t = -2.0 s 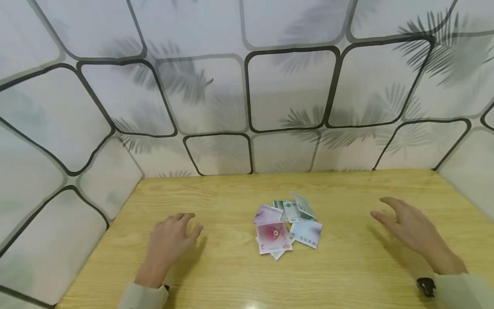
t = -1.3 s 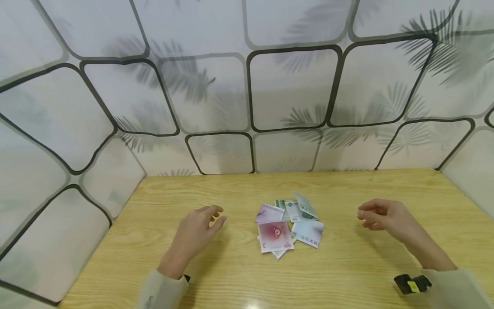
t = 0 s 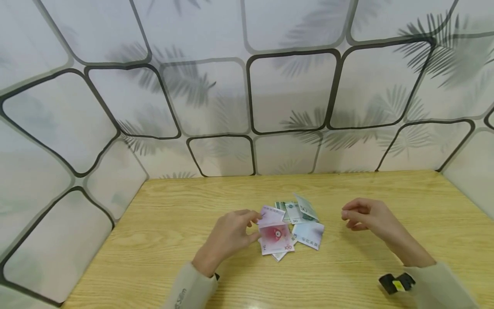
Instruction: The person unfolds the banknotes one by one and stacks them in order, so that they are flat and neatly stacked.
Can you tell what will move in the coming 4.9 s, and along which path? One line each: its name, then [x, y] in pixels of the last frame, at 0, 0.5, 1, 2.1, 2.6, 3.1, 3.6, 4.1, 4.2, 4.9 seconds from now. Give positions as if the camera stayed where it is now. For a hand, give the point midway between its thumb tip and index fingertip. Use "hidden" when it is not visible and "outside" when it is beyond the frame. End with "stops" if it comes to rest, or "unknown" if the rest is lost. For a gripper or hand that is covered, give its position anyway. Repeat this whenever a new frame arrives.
pink 100 banknote: [276, 237] [276, 236] [283, 224] [289, 208] [290, 211] [290, 211] [292, 212] [294, 214] [294, 215] [295, 233]
left hand: [261, 227] [264, 226] [259, 214] [259, 213] [259, 206] [259, 208] [258, 212] [261, 213] [261, 214] [262, 226]
right hand: [341, 212] [329, 214] [313, 220] [310, 205] [312, 205] [315, 207] [318, 209] [320, 212] [320, 214] [322, 228]

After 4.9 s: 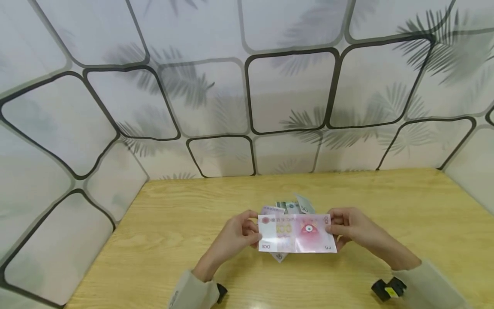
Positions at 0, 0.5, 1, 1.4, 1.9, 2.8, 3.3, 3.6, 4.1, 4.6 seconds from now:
pink 100 banknote: [296, 233] [297, 248] [301, 270] [301, 265] [301, 250] [300, 272] [299, 272] stops
left hand: [262, 226] [265, 237] [268, 255] [271, 252] [271, 240] [266, 256] [268, 270] [266, 273] [266, 276] [268, 277]
right hand: [322, 228] [324, 242] [328, 260] [328, 256] [323, 241] [327, 261] [320, 276] stops

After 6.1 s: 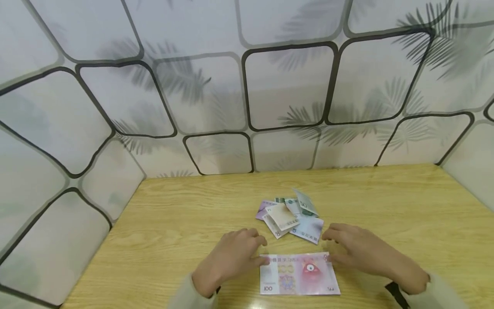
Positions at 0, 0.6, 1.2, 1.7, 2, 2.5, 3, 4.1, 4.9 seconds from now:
green 50 banknote: [302, 204] [302, 204] [302, 204] [301, 205] [301, 206] [302, 206] [298, 193] [295, 180] [292, 188]
left hand: [267, 255] [269, 214] [275, 197] [281, 195] [283, 198] [285, 197] [282, 189] [271, 179] [264, 187]
right hand: [323, 251] [324, 213] [312, 197] [301, 195] [301, 199] [309, 196] [316, 182] [319, 175] [314, 186]

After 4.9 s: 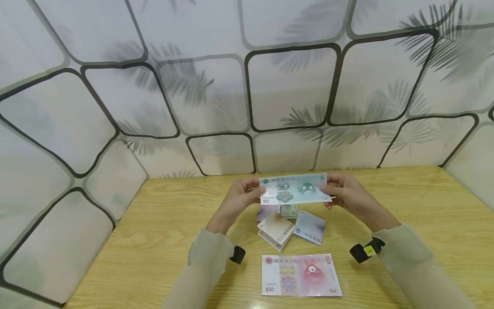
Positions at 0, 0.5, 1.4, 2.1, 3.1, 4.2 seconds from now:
green 50 banknote: [294, 189] [293, 195] [295, 212] [297, 222] [301, 249] [301, 275]
left hand: [266, 187] [262, 196] [262, 210] [262, 213] [266, 237] [265, 257]
right hand: [316, 187] [316, 193] [325, 211] [322, 211] [327, 233] [324, 257]

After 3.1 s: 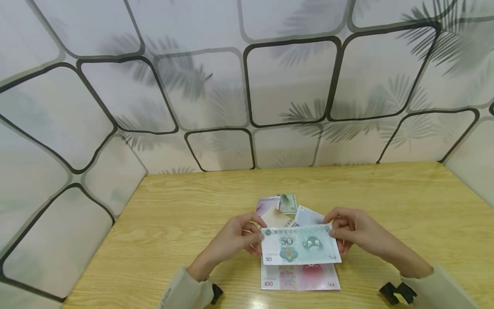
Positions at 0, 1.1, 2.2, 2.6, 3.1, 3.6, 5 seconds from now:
green 50 banknote: [300, 245] [300, 270] stops
left hand: [266, 233] [265, 253] [271, 270] [272, 262] [267, 250] [259, 229] [266, 209]
right hand: [326, 228] [323, 253] [317, 274] [315, 268] [317, 247] [317, 230] [306, 215]

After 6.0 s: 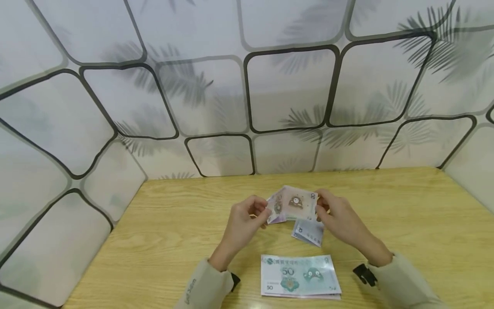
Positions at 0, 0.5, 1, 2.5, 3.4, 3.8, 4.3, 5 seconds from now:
beige 20 banknote: [291, 204] [293, 205] [295, 208] [296, 209] [297, 220] [299, 226] [298, 235] [298, 249]
left hand: [270, 210] [265, 207] [269, 210] [268, 208] [264, 213] [266, 218] [265, 226] [267, 241]
right hand: [313, 203] [315, 200] [317, 202] [318, 205] [327, 217] [327, 220] [323, 220] [322, 235]

